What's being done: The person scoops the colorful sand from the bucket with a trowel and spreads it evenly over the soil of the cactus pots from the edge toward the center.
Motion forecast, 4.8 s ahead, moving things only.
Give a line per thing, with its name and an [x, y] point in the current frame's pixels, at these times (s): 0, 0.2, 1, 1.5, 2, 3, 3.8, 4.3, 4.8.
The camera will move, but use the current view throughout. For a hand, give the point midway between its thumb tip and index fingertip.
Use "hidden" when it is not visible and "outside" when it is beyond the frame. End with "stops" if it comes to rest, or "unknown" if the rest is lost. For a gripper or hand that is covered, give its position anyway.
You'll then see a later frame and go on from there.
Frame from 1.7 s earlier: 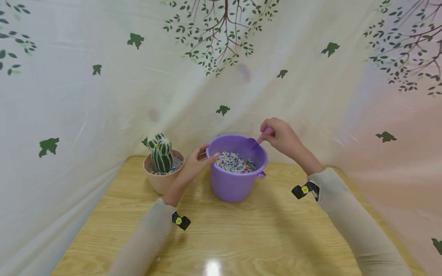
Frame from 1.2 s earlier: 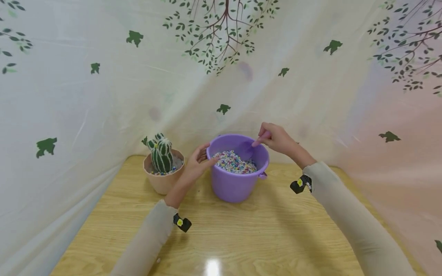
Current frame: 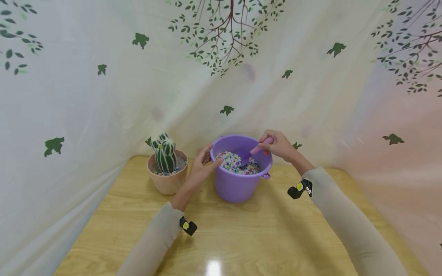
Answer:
purple trowel with pink handle: [250, 154] [250, 155] [250, 150] [252, 147] [253, 145] [223, 144] [206, 155] stops
left hand: [218, 151] [218, 151] [217, 152] [217, 151] [217, 151] [144, 136] [150, 162] stops
right hand: [260, 144] [261, 144] [266, 142] [269, 141] [271, 140] [243, 136] [222, 144] [219, 145] [216, 143]

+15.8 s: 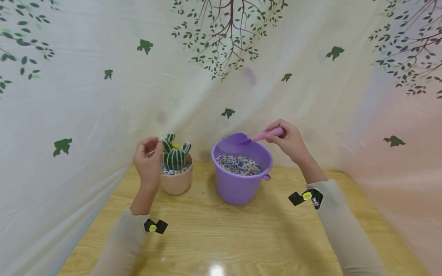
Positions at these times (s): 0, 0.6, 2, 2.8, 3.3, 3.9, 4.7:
purple trowel with pink handle: [249, 140] [267, 148] [261, 163] stops
left hand: [161, 140] [215, 153] stops
right hand: [266, 134] [274, 137] [271, 151] [267, 150] [267, 149] [266, 154] [266, 154]

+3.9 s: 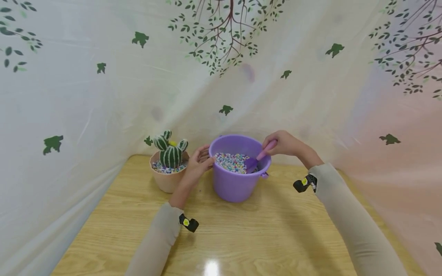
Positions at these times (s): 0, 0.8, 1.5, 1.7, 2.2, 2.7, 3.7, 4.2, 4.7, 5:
purple trowel with pink handle: [257, 159] [256, 159] [253, 156] [253, 157] [253, 154] [255, 152] [254, 142] [242, 143] [221, 147] [211, 149]
left hand: [213, 151] [213, 151] [214, 151] [213, 151] [213, 151] [213, 151] [213, 151] [212, 154] [172, 150] [150, 153]
right hand: [264, 152] [264, 152] [264, 151] [263, 151] [265, 150] [267, 148] [267, 138] [256, 140] [236, 142] [226, 144]

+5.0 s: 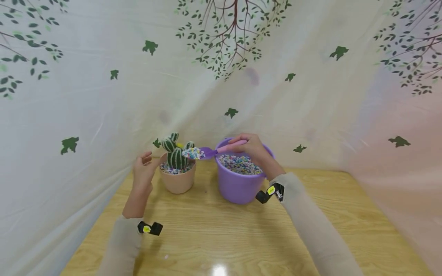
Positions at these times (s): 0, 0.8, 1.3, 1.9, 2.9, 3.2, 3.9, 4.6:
purple trowel with pink handle: [216, 151] [210, 155] [208, 155] [207, 155] [207, 155] [207, 155] [205, 157] [204, 158]
right hand: [231, 146] [221, 148] [218, 147] [218, 148] [218, 147] [216, 148] stops

